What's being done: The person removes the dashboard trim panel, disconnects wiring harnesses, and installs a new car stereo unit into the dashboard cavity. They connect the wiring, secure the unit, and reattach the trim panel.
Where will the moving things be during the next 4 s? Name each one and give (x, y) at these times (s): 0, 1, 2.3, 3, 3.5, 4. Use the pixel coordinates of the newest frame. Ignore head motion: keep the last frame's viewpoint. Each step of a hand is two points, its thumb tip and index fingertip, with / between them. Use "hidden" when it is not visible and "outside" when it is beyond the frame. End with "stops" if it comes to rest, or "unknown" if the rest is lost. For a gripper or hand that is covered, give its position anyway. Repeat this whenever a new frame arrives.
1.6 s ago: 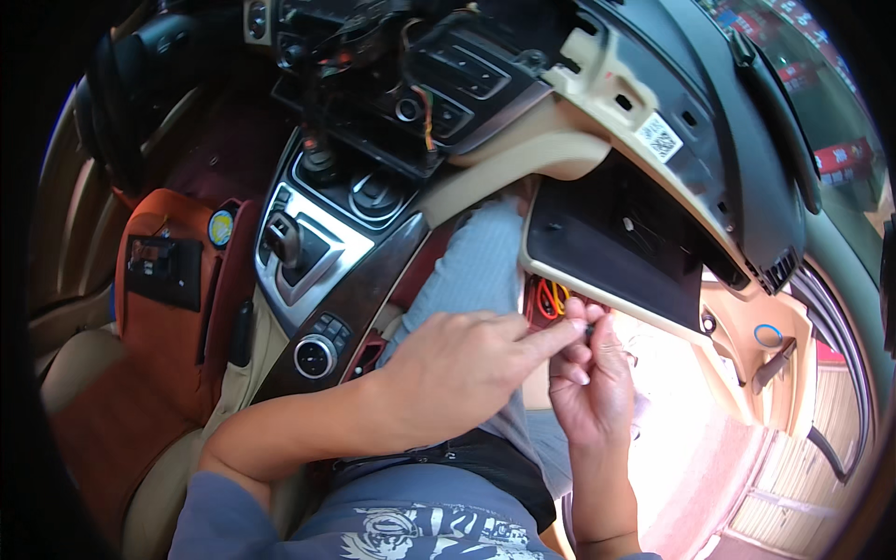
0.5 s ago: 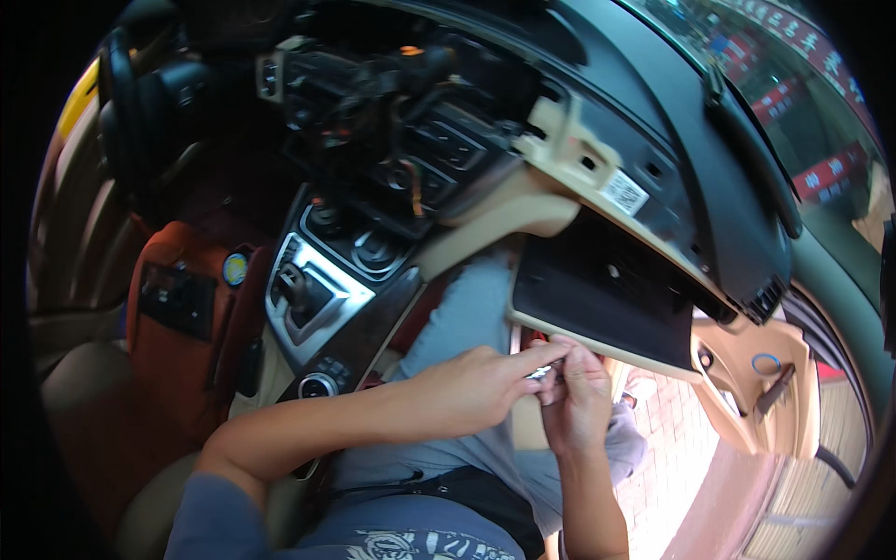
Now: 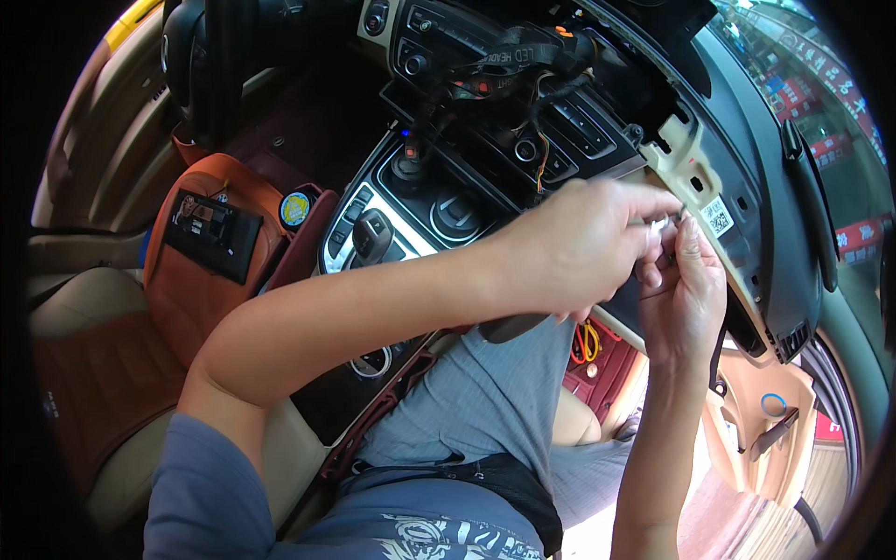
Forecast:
black-handled screwdriver: (539, 308) (559, 165) (591, 95) (576, 75) (590, 87) (594, 100)
small dark screw: (675, 220) (621, 76) hidden hidden hidden hidden
left hand: (649, 239)/(669, 210) (616, 92)/(606, 78) (623, 53)/(625, 65) (617, 50)/(621, 61) (622, 47)/(626, 59) (628, 49)/(633, 64)
right hand: (694, 214)/(662, 190) (560, 370)/(563, 361) (568, 221)/(562, 195) (566, 212)/(560, 188) (602, 166)/(590, 149) (622, 77)/(588, 88)

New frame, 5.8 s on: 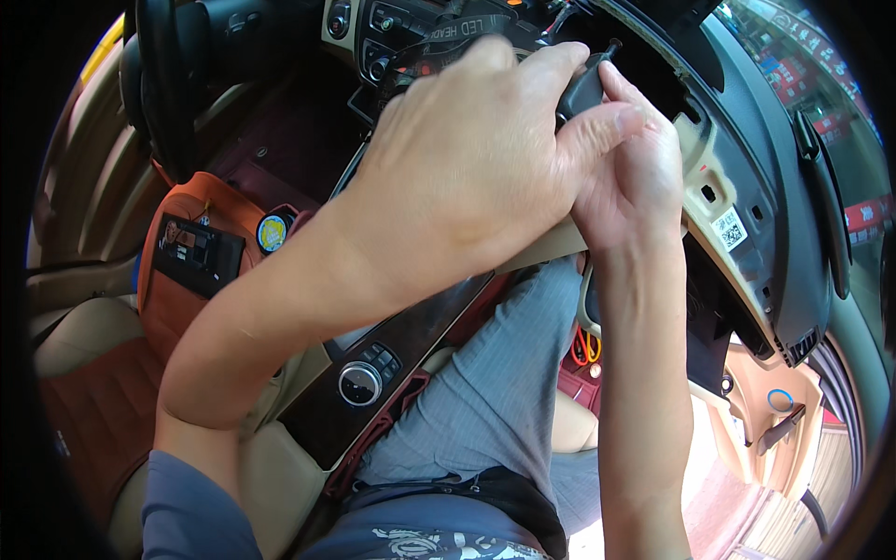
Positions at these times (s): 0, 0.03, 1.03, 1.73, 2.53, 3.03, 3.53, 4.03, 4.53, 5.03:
black-handled screwdriver: (584, 87) (584, 85) (579, 40) (559, 41) (547, 41) (539, 42) (526, 29) outside outside outside
left hand: (599, 111)/(560, 52) (602, 113)/(563, 54) (593, 85)/(628, 38) (585, 59)/(581, 29) (588, 44)/(596, 14) (591, 49)/(574, 30) (567, 36)/(610, 2) (525, 12)/outside outside (492, 8)/outside
right hand: (617, 69)/(581, 55) (615, 66)/(578, 53) (615, 25)/(573, 5) (588, 23)/(567, 4) (589, 19)/outside (586, 23)/outside (578, 12)/outside outside outside outside

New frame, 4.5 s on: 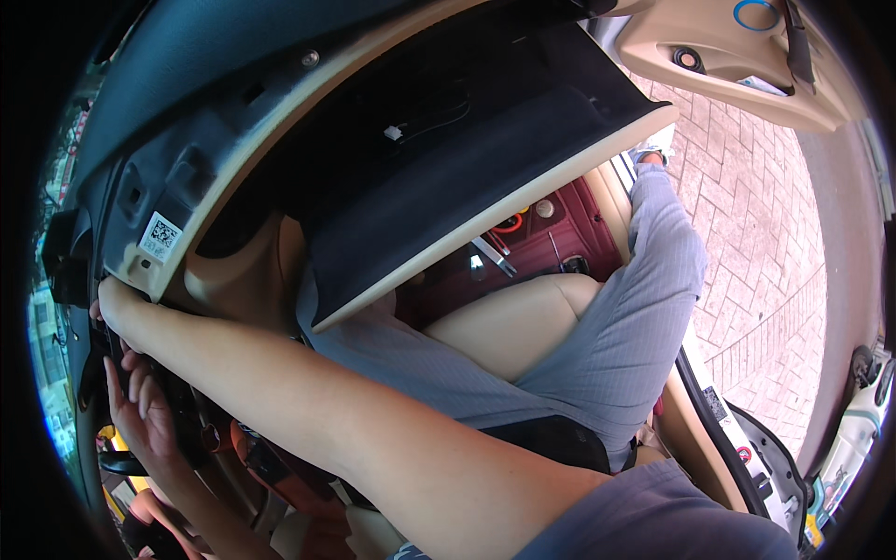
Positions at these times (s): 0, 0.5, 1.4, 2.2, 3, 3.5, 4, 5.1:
black-handled screwdriver: (111, 350) (115, 351) (115, 342) (114, 316) (120, 305) (123, 304) (112, 313) (112, 321)
left hand: (115, 353)/(95, 330) (120, 347)/(111, 325) (117, 344)/(96, 314) (116, 354)/(98, 309) (136, 335)/(115, 310) (135, 343)/(110, 308) (120, 348)/(103, 311) (107, 332)/(102, 302)
right hand: (107, 273)/(98, 307) (108, 278)/(100, 313) (108, 284)/(101, 310) (112, 282)/(99, 298) (114, 267)/(106, 285) (115, 265)/(106, 283) (106, 284)/(111, 295) (512, 231)/(511, 225)

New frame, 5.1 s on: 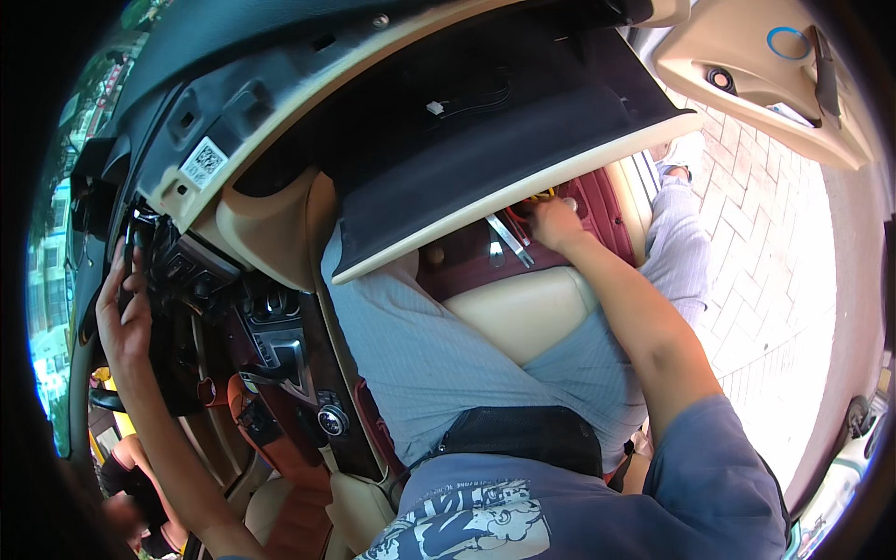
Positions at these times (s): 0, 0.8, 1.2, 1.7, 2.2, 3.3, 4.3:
black-handled screwdriver: (129, 255) (141, 241) (142, 233) (134, 255) (258, 332) (427, 359) (419, 368)
left hand: (122, 264)/(121, 236) (142, 266)/(132, 226) (144, 254)/(133, 222) (138, 268)/(128, 247) (276, 355)/(252, 327) (418, 398)/(415, 364) (422, 388)/(426, 332)
right hand: (534, 222)/(534, 217) (513, 187)/(508, 176) (518, 193)/(515, 183) (522, 190)/(521, 182) (514, 188)/(515, 183) (472, 312)/(455, 309) (453, 301)/(442, 303)

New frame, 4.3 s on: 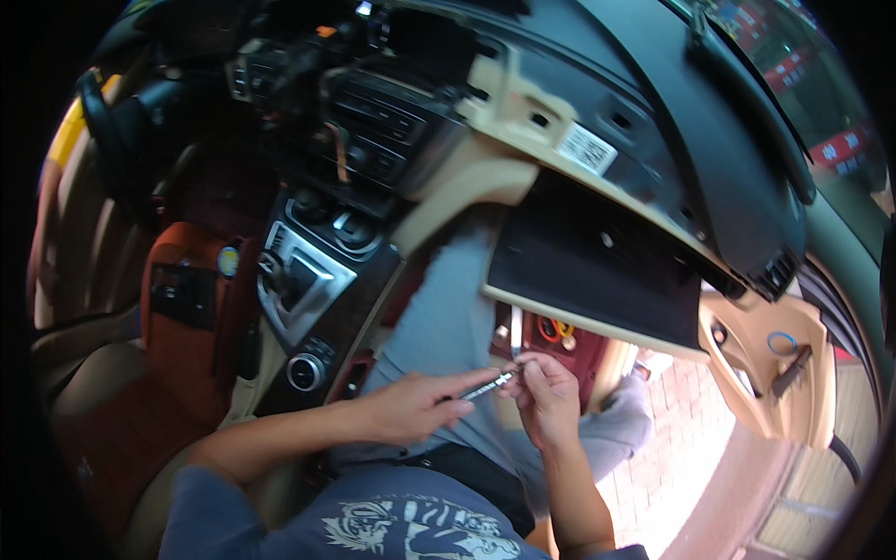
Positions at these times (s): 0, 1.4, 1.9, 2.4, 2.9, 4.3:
black-handled screwdriver: (469, 392) (292, 61) (318, 42) (333, 28) (342, 22) (330, 31)
LED headlamp with black strap: (308, 63) (304, 97) (324, 64) (324, 60) (324, 51) (338, 52)
left hand: (466, 409)/(492, 370) (311, 6)/(314, 17) outside outside outside outside
right hand: (530, 364)/(515, 358) (342, 69)/(307, 39) (337, 63)/(313, 10) (345, 58)/outside (343, 59)/outside (346, 49)/outside

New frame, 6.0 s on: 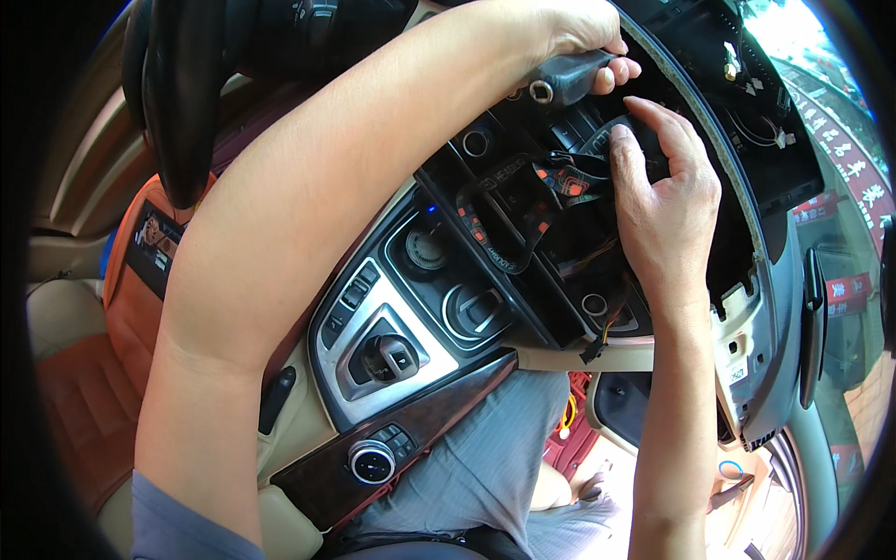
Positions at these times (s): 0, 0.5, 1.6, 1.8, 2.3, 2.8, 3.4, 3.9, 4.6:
black-handled screwdriver: (570, 77) (566, 68) (536, 79) (534, 80) (530, 78) (549, 53) (532, 28) (513, 14) (518, 25)
LED headlamp with black strap: (588, 168) (586, 168) (500, 181) stops
left hand: (612, 42)/(631, 53) (623, 44)/(634, 57) (622, 51)/(618, 74) (624, 56)/(615, 71) (629, 26)/(614, 27) (537, 76)/(521, 53) (492, 55)/(568, 20) (540, 29)/(553, 14) (532, 36)/(593, 21)
right hand: (621, 133)/(634, 109) (627, 125)/(641, 97) (581, 52)/(553, 48) (586, 57)/(552, 49) (584, 58)/(540, 40) (582, 50)/(552, 45) (594, 32)/(572, 16) (582, 19)/(556, 4) (586, 24)/(564, 8)

